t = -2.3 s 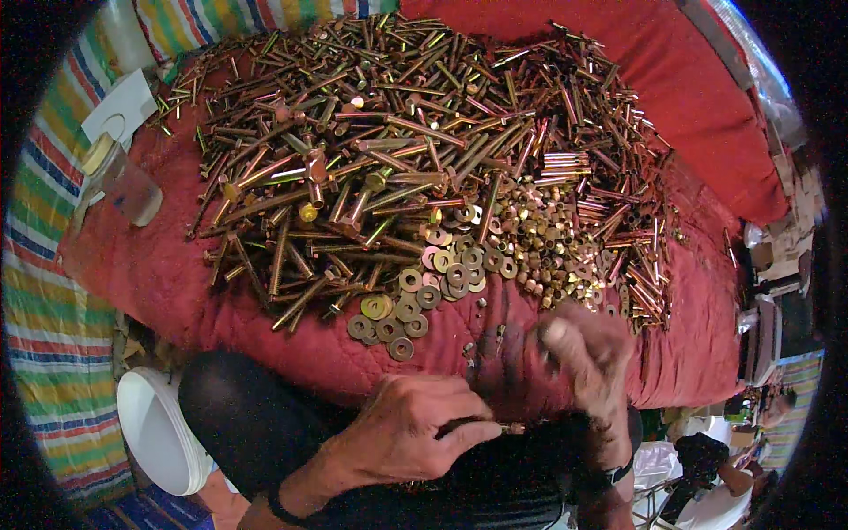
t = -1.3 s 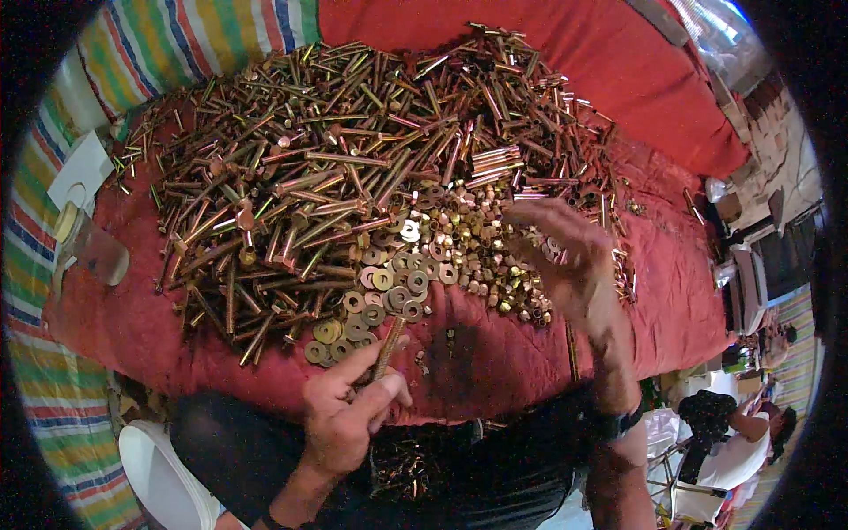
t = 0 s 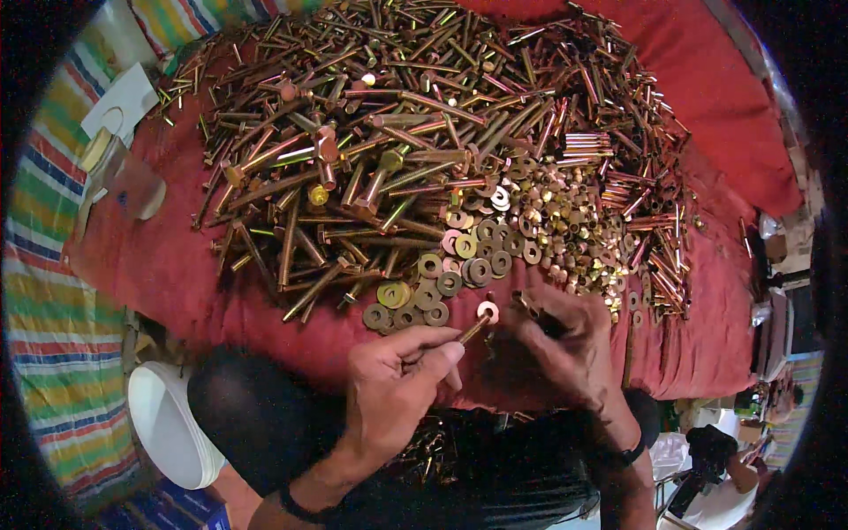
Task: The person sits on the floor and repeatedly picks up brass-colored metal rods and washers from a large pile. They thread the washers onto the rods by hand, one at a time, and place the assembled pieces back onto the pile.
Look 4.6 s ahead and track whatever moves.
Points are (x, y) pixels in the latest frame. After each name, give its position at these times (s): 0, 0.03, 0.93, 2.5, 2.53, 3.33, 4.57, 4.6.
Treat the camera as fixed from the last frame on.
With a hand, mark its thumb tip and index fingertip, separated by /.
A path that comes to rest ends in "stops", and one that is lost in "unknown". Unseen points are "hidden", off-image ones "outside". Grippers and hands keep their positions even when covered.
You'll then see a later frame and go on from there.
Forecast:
brass hex bolt: (457, 343) (459, 344) (458, 344) (479, 347) (478, 347) (476, 339) (490, 356) (490, 356)
brass flat washer: (488, 313) (486, 315) (494, 314) (482, 347) (481, 346) hidden hidden hidden
copper-colored metal sleeve: (529, 309) (529, 311) (522, 311) (530, 307) (522, 311) (508, 318) (507, 346) (508, 346)
left hand: (454, 349)/(459, 338) (456, 352)/(459, 338) (458, 353)/(456, 340) (475, 365)/(468, 351) (470, 364)/(464, 351) (473, 351)/(467, 322) (478, 365)/(493, 324) (478, 365)/(492, 324)
right hand: (512, 320)/(515, 307) (511, 325)/(513, 312) (509, 328)/(511, 311) (565, 273)/(526, 265) (550, 278)/(520, 264) (485, 340)/(490, 304) (482, 364)/(506, 328) (479, 367)/(506, 327)

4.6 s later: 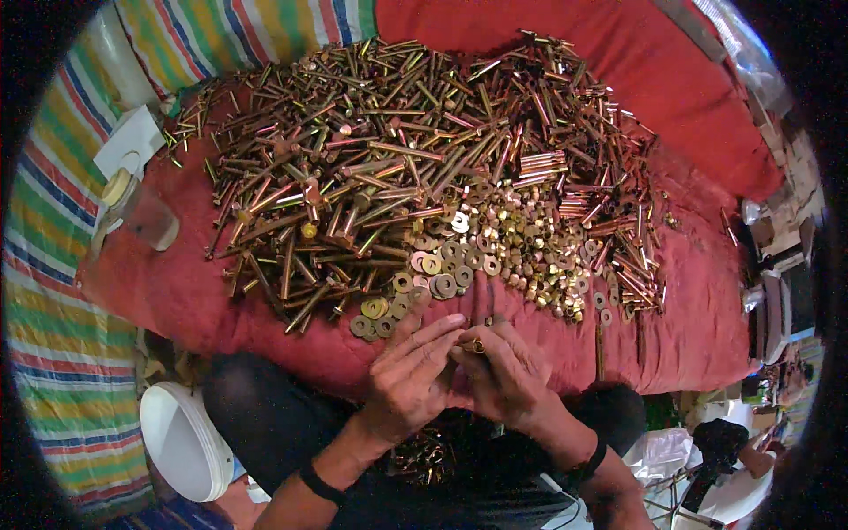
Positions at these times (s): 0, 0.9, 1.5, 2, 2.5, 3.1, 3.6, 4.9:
brass hex bolt: (458, 355) (451, 337) (464, 344) (460, 348) (453, 351) (460, 357) (465, 360) (470, 360)
copper-colored metal sleeve: (473, 346) (467, 327) (477, 333) (475, 338) (466, 345) (474, 351) (481, 354) (486, 353)
long brass bolt: hidden hidden (398, 180) (386, 138) (517, 263) (512, 371) stops
left hand: (451, 365)/(458, 328) (474, 362)/(477, 329) (475, 367)/(471, 338) (475, 362)/(474, 331) (476, 350)/(463, 336) (477, 355)/(472, 339) (479, 359)/(476, 342) (482, 358)/(478, 345)
right hand: (451, 366)/(466, 328) (430, 225)/(412, 187) (414, 183)/(418, 166) (385, 161)/(380, 138) (534, 283)/(533, 269) (520, 400)/(516, 360) (546, 403)/(520, 379) (524, 394)/(523, 373)

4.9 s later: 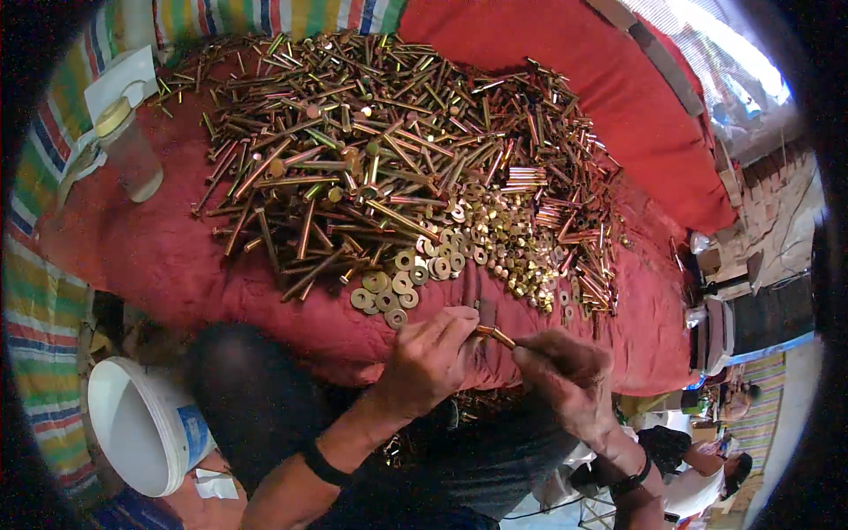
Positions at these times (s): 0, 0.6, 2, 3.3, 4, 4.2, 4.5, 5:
brass hex bolt: (464, 337) (462, 332) (456, 330) (462, 324) (418, 313) (427, 324) (436, 330) (434, 334)
copper-colored metal sleeve: (480, 330) (476, 324) (469, 321) (474, 322) (422, 303) (432, 319) (441, 325) (439, 329)
long brass bolt: (510, 343) (507, 336) (498, 326) hidden hidden hidden hidden hidden
left hand: (474, 335)/(474, 321) (471, 336)/(474, 317) (471, 328)/(472, 316) (462, 331)/(466, 316) (425, 288)/(446, 287) (434, 301)/(450, 307) (442, 310)/(455, 316) (441, 315)/(451, 327)
right hand: (519, 363)/(517, 345) (521, 343)/(516, 347) (518, 331)/(519, 334) (504, 168)/(510, 145) (576, 253)/(575, 242) (573, 260)/(570, 250) (526, 317)/(529, 298) (506, 314)/(512, 289)

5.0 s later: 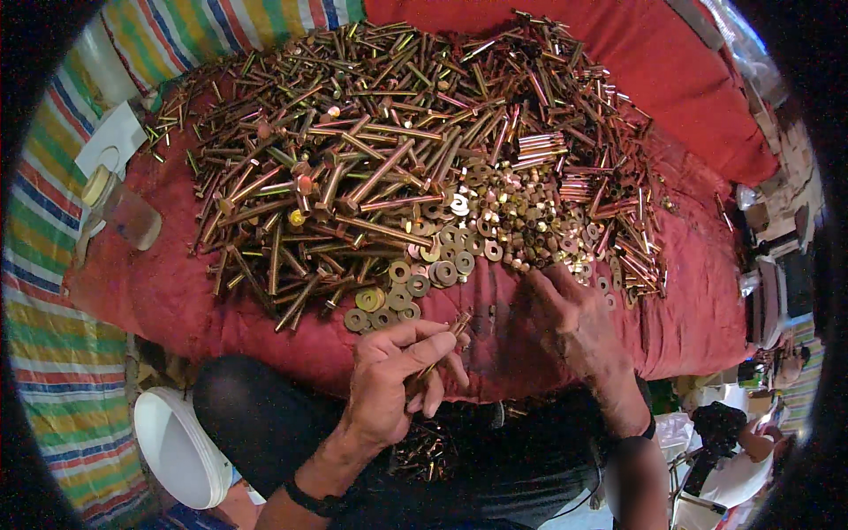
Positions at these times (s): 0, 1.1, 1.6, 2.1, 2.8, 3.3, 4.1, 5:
brass hex bolt: (437, 354) (442, 363) (441, 369) (447, 378) (443, 395) (454, 382) (453, 375) (459, 377)
copper-colored metal sleeve: (443, 347) (445, 360) (446, 363) (454, 373) (449, 393) (466, 376) stops
small brass nut: (527, 269) (530, 286) (503, 312) (497, 345) (492, 374) (502, 366) stops
left hand: (442, 333)/(460, 342) (453, 334)/(468, 343) (452, 348)/(467, 355) (458, 361)/(462, 367) (465, 379)/(469, 390) (484, 382)/(474, 376) (475, 375)/(471, 376) (479, 378)/(476, 383)
right hand: (535, 312)/(538, 283) (545, 283)/(529, 282) (518, 307)/(503, 300) (504, 357)/(500, 330) (508, 388)/(497, 360) (502, 370)/(506, 358) (505, 371)/(500, 343) (510, 376)/(510, 341)

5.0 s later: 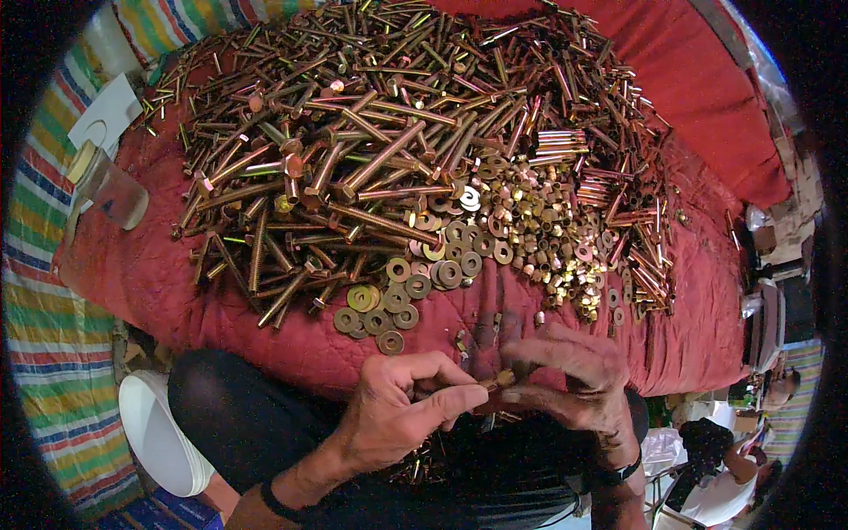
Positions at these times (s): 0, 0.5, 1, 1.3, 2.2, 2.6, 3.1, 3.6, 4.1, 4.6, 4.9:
greenish brass hex bolt: hidden hidden hidden hidden (411, 314) (417, 326) (451, 348) (448, 351) (447, 360) (428, 377) (440, 383)
brass flat washer: hidden hidden hidden hidden hidden hidden (485, 327) (479, 343) (477, 352) hidden hidden
copper-colored metal sleeve: hidden hidden hidden hidden hidden (552, 255) (513, 340) (518, 334) (517, 344) (453, 374) (448, 380)
left hand: (479, 394)/(475, 398) (482, 408)/(475, 411) (412, 291)/(436, 251) (417, 274)/(427, 248) (410, 316)/(411, 289) (405, 343)/(395, 335) (445, 363)/(446, 355) (438, 359)/(429, 357) (437, 364)/(426, 362) (434, 328)/(455, 342) (438, 335)/(475, 354)
right hand: (512, 392)/(516, 356) (503, 394)/(507, 369) (629, 227)/(624, 211) (615, 215)/(605, 195) (512, 276)/(515, 257) (538, 270)/(532, 270) (501, 348)/(500, 324) (526, 347)/(506, 312) (524, 362)/(516, 328) (477, 413)/(453, 371) (518, 353)/(528, 333)

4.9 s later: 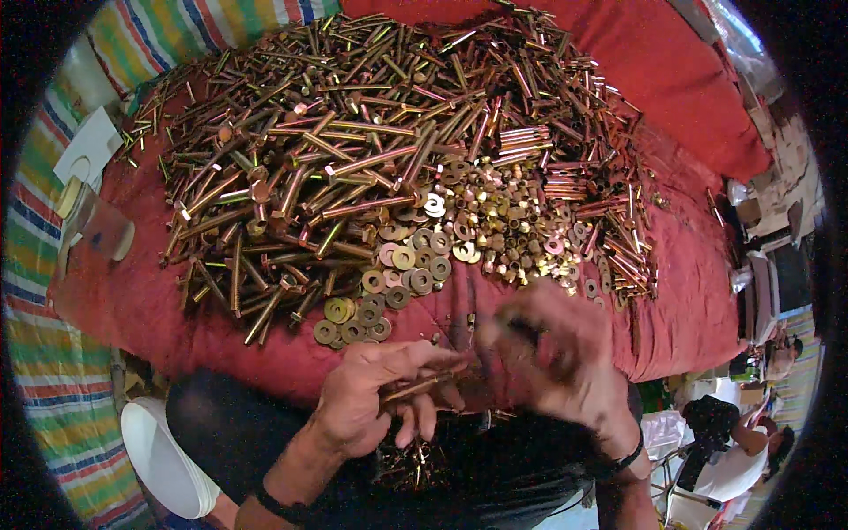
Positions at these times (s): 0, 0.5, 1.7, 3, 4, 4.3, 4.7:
greenish brass hex bolt: (419, 386) (426, 369) (440, 392) (440, 399) (446, 396) (458, 400) (442, 387)
copper-colored metal sleeve: (427, 383) (443, 362) (462, 387) (464, 391) (467, 389) (478, 390) (462, 381)
left hand: (412, 339)/(452, 355) (433, 365)/(442, 360) (453, 390)/(455, 395) (463, 400)/(461, 391) (460, 390)/(462, 395) (468, 402)/(461, 393) (457, 391)/(456, 385)
right hand: (492, 351)/(499, 331) (509, 335)/(514, 308) (503, 395)/(493, 361) (501, 388)/(503, 368) (506, 398)/(498, 367) (505, 370)/(520, 375) (500, 391)/(499, 362)

